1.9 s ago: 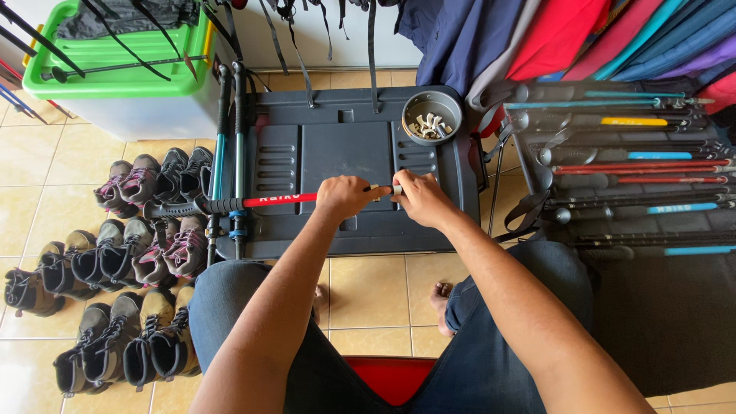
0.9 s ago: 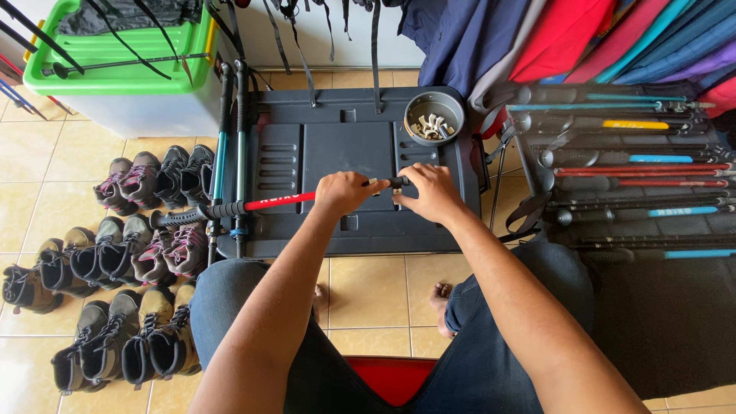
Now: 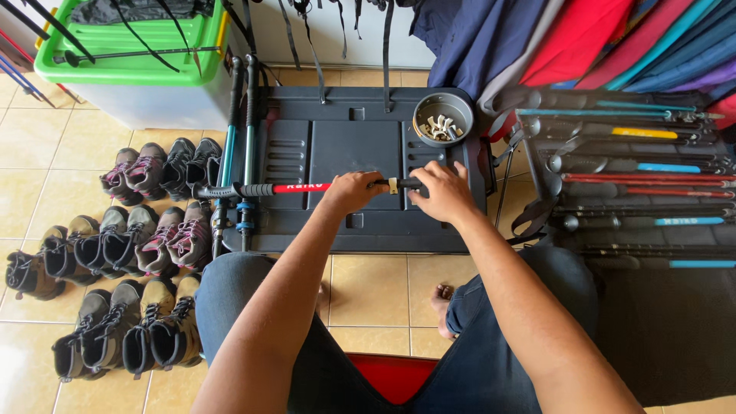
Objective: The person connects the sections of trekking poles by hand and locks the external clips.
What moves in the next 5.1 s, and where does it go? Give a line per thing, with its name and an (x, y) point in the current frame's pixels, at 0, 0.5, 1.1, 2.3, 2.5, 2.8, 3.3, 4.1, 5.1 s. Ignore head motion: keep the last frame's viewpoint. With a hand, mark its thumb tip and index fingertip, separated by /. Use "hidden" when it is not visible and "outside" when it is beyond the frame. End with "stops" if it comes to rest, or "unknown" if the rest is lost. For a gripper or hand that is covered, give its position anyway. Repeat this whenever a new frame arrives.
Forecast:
red trekking pole with gray grip: (308, 187) (310, 189) (307, 187) (302, 187) (301, 188) (301, 187) (296, 185) (287, 177) (276, 172)
thin black lower pole section: hidden hidden hidden (440, 179) (440, 178) (448, 177) (458, 175) (474, 176) (499, 172)
small white clip lever: hidden hidden (415, 193) (398, 180) (397, 179) (397, 180) (397, 178) (395, 179) (386, 173)
right hand: (410, 195)/(413, 179) (394, 193)/(397, 181) (409, 207)/(413, 176) (422, 182)/(423, 180) (414, 185)/(421, 182) (408, 188)/(411, 182) (412, 185)/(415, 179) (412, 183)/(416, 180) (430, 175)/(448, 179)

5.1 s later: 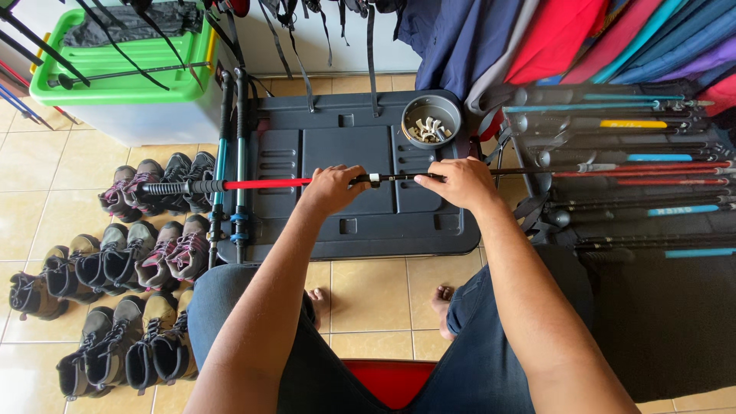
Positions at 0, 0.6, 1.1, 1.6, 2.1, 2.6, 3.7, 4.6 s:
red trekking pole with gray grip: (266, 183) (233, 185) (263, 188) (276, 191) (291, 212) (293, 211) (287, 203) (288, 199)
thin black lower pole section: (485, 171) (498, 172) (444, 186) (375, 174) (376, 179) (374, 169) stops
small white clip lever: (375, 178) (349, 170) (375, 176) (382, 176) (397, 203) (399, 203) (389, 173) (387, 163)
left hand: (368, 184)/(363, 179) (344, 176)/(339, 172) (367, 184)/(364, 179) (374, 184)/(374, 176) (389, 209)/(386, 201) (391, 208)/(387, 203) (384, 179)/(382, 180) (391, 167)/(388, 166)
right hand: (417, 178)/(436, 181) (445, 170)/(466, 182) (387, 187)/(382, 189) (333, 182)/(340, 184) (389, 183)/(387, 177) (386, 176)/(384, 168) (404, 189)/(406, 186) (389, 184)/(392, 184)

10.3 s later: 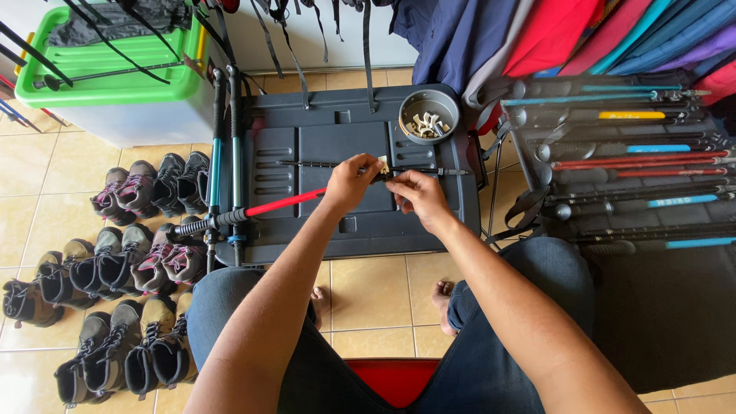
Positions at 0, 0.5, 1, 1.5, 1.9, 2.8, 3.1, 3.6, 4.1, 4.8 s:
left hand: (379, 163)/(378, 168) (380, 164)/(378, 168) (378, 164)/(378, 167) (377, 191)/(382, 150) (376, 184)/(386, 162) (375, 183)/(386, 165) (377, 183)/(385, 165) (376, 182)/(381, 168) stops

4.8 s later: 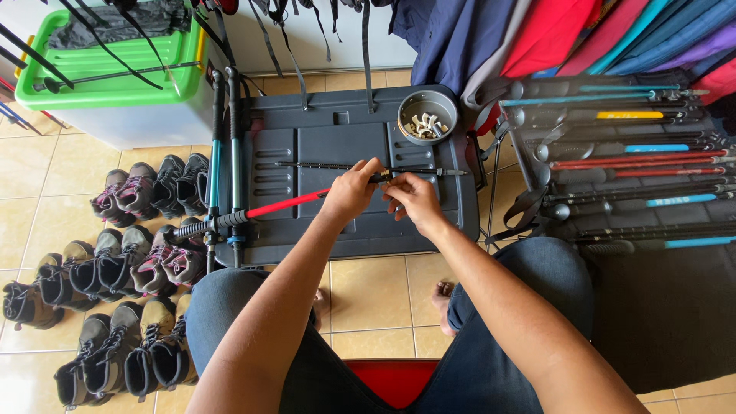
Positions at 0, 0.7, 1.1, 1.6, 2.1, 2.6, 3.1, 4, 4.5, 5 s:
small white clip lever: (385, 174) (384, 173) (384, 172) (385, 172) (384, 172) (384, 172) (384, 172) (388, 175) (392, 173) (399, 139)
right hand: (385, 188)/(386, 185) (387, 185)/(387, 187) (389, 181)/(383, 183) (388, 184)/(387, 185) (388, 183)/(386, 184) (391, 182)/(385, 182) (387, 190)/(390, 185) (388, 168)/(388, 173) (393, 166)/(397, 169) (399, 133)/(408, 138)

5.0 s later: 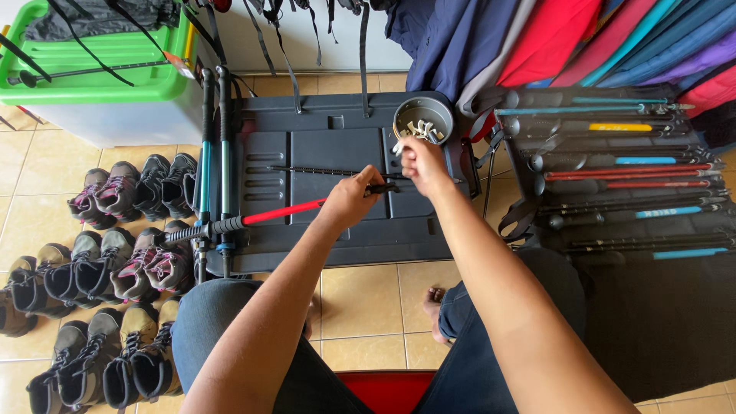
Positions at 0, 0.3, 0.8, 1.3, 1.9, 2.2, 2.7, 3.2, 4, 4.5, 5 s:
small white clip lever: (398, 147) (429, 132) (427, 129) hidden hidden hidden hidden hidden hidden hidden hidden
left hand: (377, 196)/(380, 183) (379, 195)/(382, 182) (381, 196)/(382, 183) (377, 200)/(378, 179) (373, 207)/(373, 197) (375, 204)/(374, 195) (378, 204)/(379, 196) (377, 202)/(377, 195) (375, 201)/(375, 194) (378, 202)/(378, 195) (374, 204)/(373, 185)
right hand: (397, 141)/(407, 146) (430, 128)/(429, 136) (429, 132)/(431, 126) (384, 191)/(381, 187) (395, 202)/(385, 188) (376, 198)/(377, 190) (379, 196)/(379, 190) (387, 188)/(385, 194) (383, 191)/(378, 186) (387, 196)/(381, 197) (384, 188)/(387, 184)

